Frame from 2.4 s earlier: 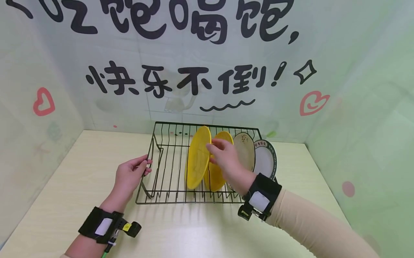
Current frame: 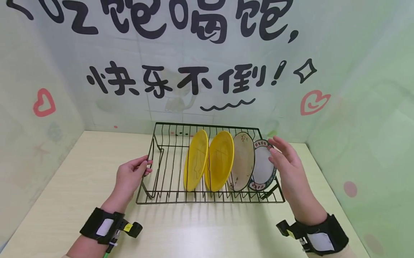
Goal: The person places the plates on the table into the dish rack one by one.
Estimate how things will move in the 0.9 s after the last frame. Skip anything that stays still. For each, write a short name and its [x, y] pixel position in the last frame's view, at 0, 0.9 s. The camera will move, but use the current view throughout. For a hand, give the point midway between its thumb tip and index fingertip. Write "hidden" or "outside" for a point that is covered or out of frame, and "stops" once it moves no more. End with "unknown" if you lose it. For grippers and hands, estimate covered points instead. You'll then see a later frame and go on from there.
right hand: [267, 142] [287, 170]

